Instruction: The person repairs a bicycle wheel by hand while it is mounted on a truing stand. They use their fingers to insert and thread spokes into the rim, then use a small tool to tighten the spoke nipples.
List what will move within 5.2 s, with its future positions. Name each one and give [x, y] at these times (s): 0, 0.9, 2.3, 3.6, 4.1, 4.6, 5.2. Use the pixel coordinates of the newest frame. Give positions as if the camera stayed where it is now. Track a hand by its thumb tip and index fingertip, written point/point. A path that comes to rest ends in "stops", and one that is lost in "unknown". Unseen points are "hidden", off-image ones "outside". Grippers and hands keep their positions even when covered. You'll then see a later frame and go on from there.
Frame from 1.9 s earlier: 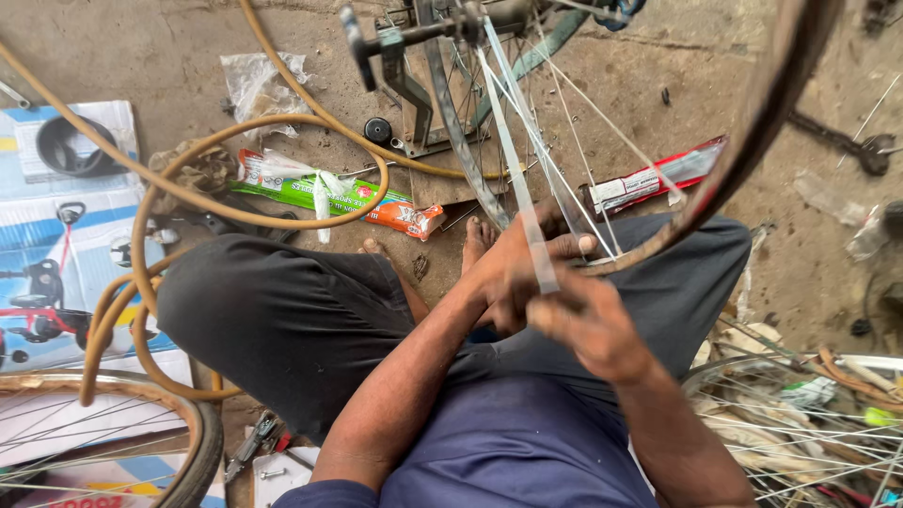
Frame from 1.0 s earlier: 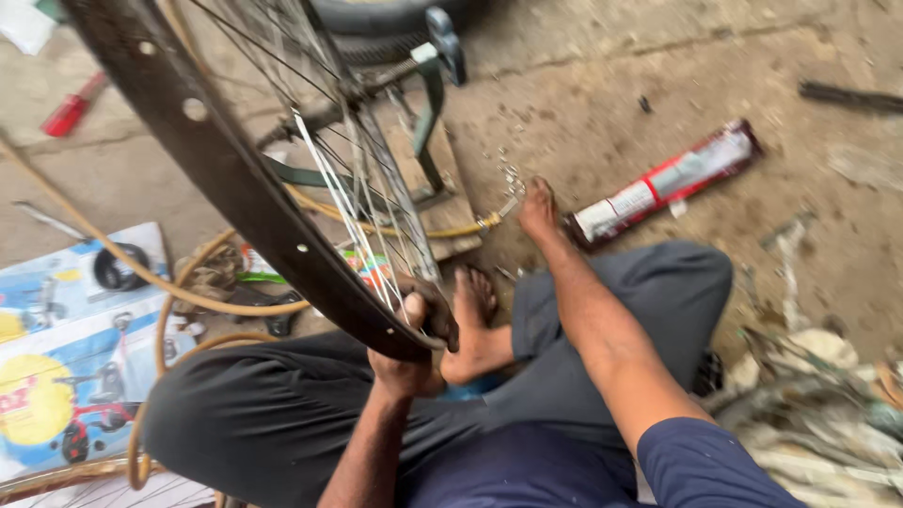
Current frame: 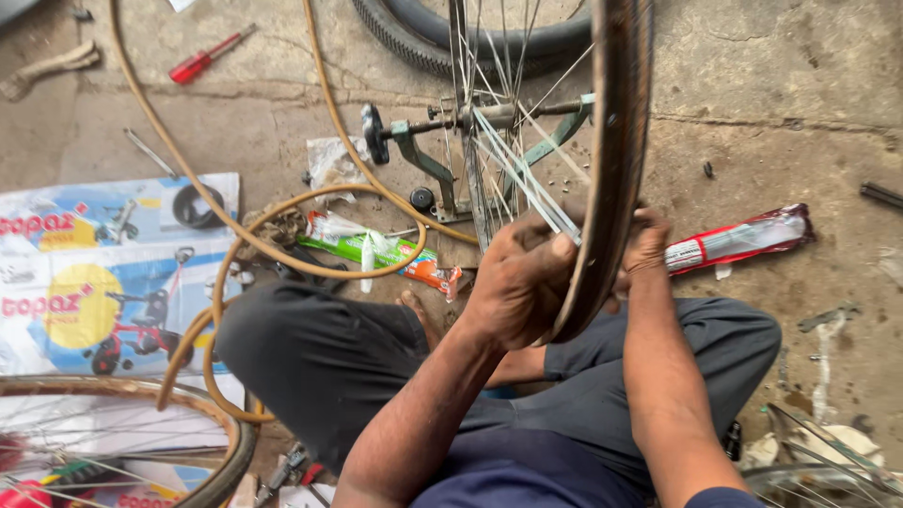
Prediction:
rusty spoked bicycle wheel: [550, 141] [545, 137] [545, 173] [538, 166] [538, 165] [537, 169] [528, 155]
small metal spoke nipple: hidden [604, 328] [572, 316] hidden hidden hidden hidden
left hand: [565, 237]/[596, 223] [570, 264]/[576, 239] [576, 258]/[576, 235] [582, 245]/[591, 219] [593, 250]/[598, 228] [594, 252]/[605, 221] [579, 250]/[592, 224]
right hand: [636, 205]/[621, 193] [614, 343]/[625, 341] [581, 317]/[578, 312] [608, 303]/[596, 287] [613, 306]/[630, 269] [607, 308]/[601, 284] [599, 276]/[614, 263]

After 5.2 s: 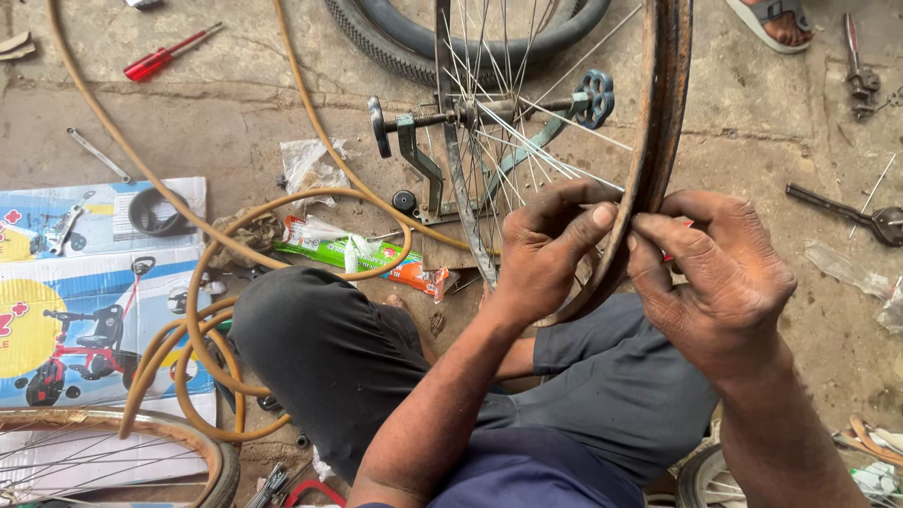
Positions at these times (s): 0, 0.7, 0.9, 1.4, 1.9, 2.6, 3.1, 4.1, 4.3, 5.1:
left hand: [606, 213]/[610, 193] [598, 220]/[618, 225] [617, 215]/[615, 243] [592, 218]/[613, 221] [583, 231]/[605, 222] [590, 227]/[608, 237] [596, 251]/[607, 260] [576, 264]/[602, 248] [590, 236]/[606, 256] [585, 260]/[604, 262]
right hand: [630, 232]/[648, 216] [630, 255]/[642, 238] [622, 263]/[635, 241] [618, 260]/[624, 235] [621, 264]/[619, 242] [646, 256]/[645, 247] [593, 260]/[589, 260] [659, 280]/[668, 262] [656, 282]/[663, 264] [664, 287]/[674, 271]

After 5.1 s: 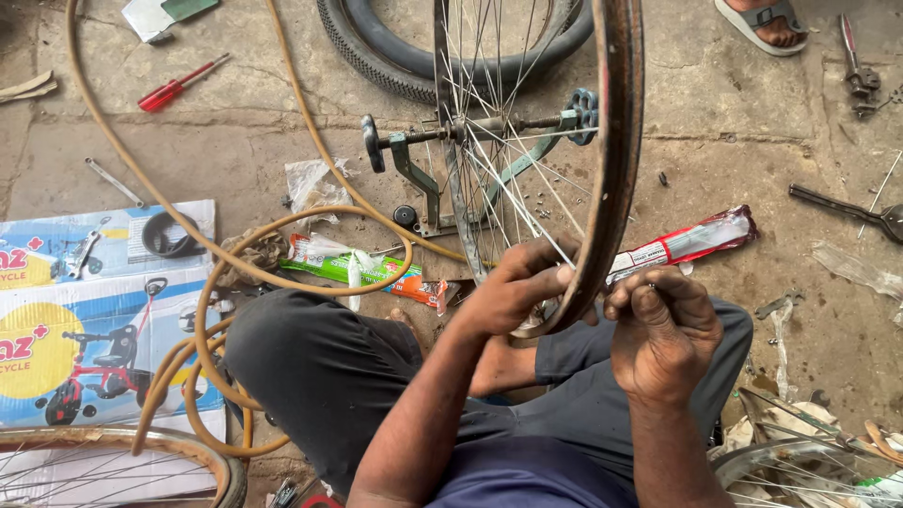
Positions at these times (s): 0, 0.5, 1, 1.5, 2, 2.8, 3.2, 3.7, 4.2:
small metal spoke nipple: [650, 286] [644, 283] [637, 279] [633, 289] [577, 295] hidden hidden hidden hidden
left hand: [568, 273]/[590, 273] [553, 265]/[573, 270] [557, 250]/[581, 267] [542, 298]/[548, 284] [535, 260]/[530, 266] [562, 245]/[568, 236] [556, 237]/[557, 225] stops
right hand: [649, 296]/[657, 280] [644, 293]/[652, 280] [643, 288]/[650, 273] [637, 297]/[644, 280] [573, 309]/[585, 289] [587, 314]/[594, 299] [587, 290]/[600, 279] [576, 283]/[585, 264] [575, 277]/[588, 263]

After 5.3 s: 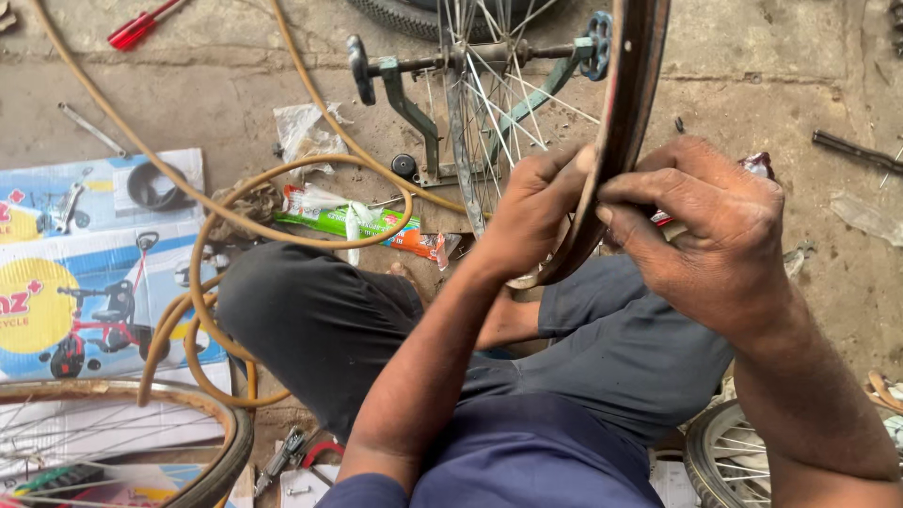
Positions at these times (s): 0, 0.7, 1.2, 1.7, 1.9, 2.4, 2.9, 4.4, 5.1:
rusty spoked bicycle wheel: [550, 99] [560, 105] [563, 93] [546, 102] [537, 92] [533, 93] [560, 74] [570, 71] [576, 63]
left hand: [591, 158]/[620, 168] [568, 152]/[586, 154] [570, 154]/[593, 147] [575, 154]/[604, 156] [575, 174]/[605, 160] [615, 215]/[631, 224] [606, 198]/[625, 214] [604, 183]/[626, 195] [599, 206]/[628, 203]
right hand: [601, 204]/[605, 185] [582, 167]/[609, 158] [596, 173]/[617, 165] [626, 180]/[623, 178] [494, 253]/[491, 253] [463, 258]/[461, 256] [460, 267]/[451, 259] [478, 264]/[480, 264] [692, 184]/[690, 181]

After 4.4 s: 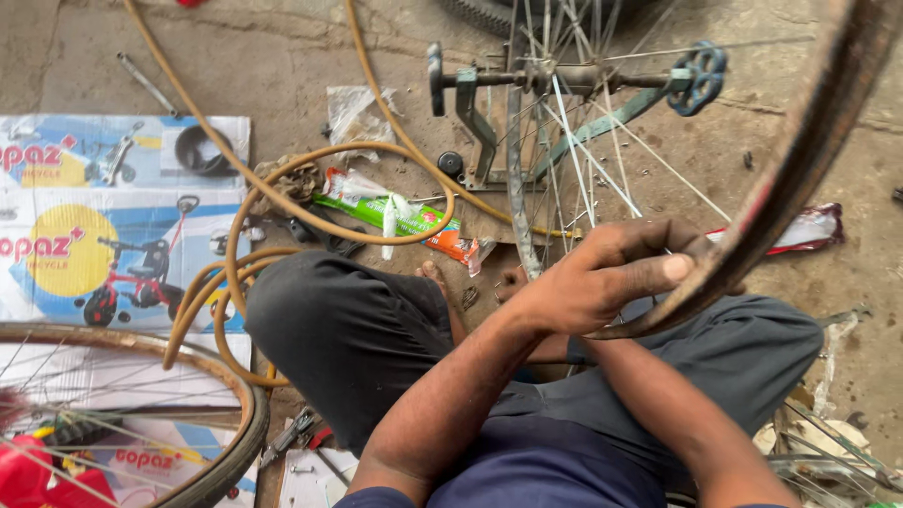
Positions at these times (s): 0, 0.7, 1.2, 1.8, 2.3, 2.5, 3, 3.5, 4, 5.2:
rusty spoked bicycle wheel: [663, 127] [672, 119] [646, 109] [639, 101] [637, 93] [641, 96] [622, 108] [646, 105] [631, 100] [678, 94]
left hand: [687, 257]/[705, 266] [676, 278]/[705, 274] [678, 247]/[701, 262] [513, 189]/[514, 183] [527, 128]/[521, 130] [559, 165]/[554, 167] [556, 164]/[551, 153] [557, 171]/[583, 183] [550, 162]/[573, 159] [684, 236]/[686, 218]
right hand: [508, 281]/[510, 280] [757, 236]/[755, 232] [661, 184]/[642, 173] [604, 201]/[591, 206] [578, 205]/[573, 208] [578, 208]/[572, 203] [558, 199]/[552, 197] [580, 186]/[564, 190] [562, 192]/[558, 197] [669, 213]/[642, 212]

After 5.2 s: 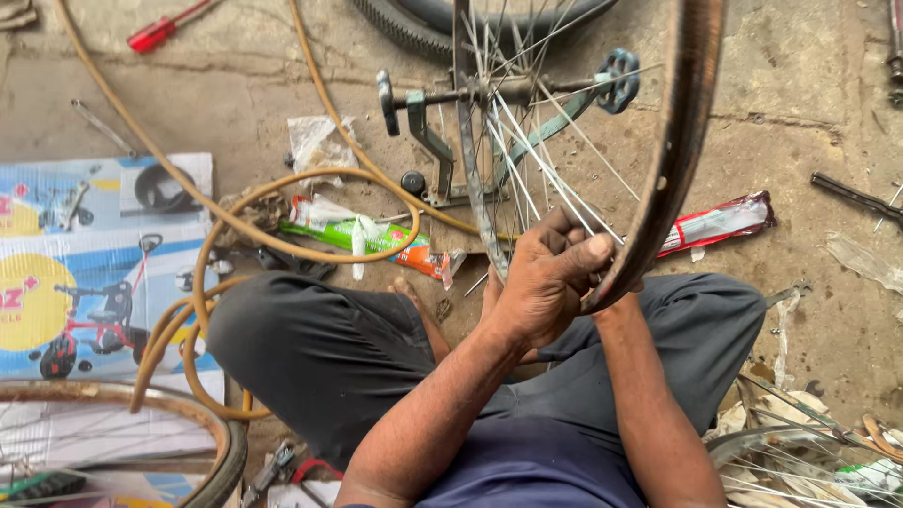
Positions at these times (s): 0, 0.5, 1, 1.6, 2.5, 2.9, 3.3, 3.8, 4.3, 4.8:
rusty spoked bicycle wheel: [578, 120] [567, 124] [550, 129] [559, 128] [560, 124] [554, 128] [553, 126] [557, 127] stops
small metal spoke nipple: hidden [648, 242] [639, 285] [653, 269] [671, 250] [643, 279] hidden hidden hidden hidden
left hand: [597, 244]/[602, 228] [591, 227]/[591, 215] [587, 233]/[582, 210] [587, 236]/[583, 215] [591, 235]/[593, 213] [589, 223]/[589, 199] stops
right hand: [608, 224]/[584, 225] [657, 248]/[656, 230] [650, 297]/[654, 283] [615, 267]/[629, 258] [689, 256]/[693, 244] [647, 292]/[660, 292] [616, 279]/[617, 264] [620, 265]/[635, 249] [627, 253]/[643, 227] [624, 256]/[653, 239]

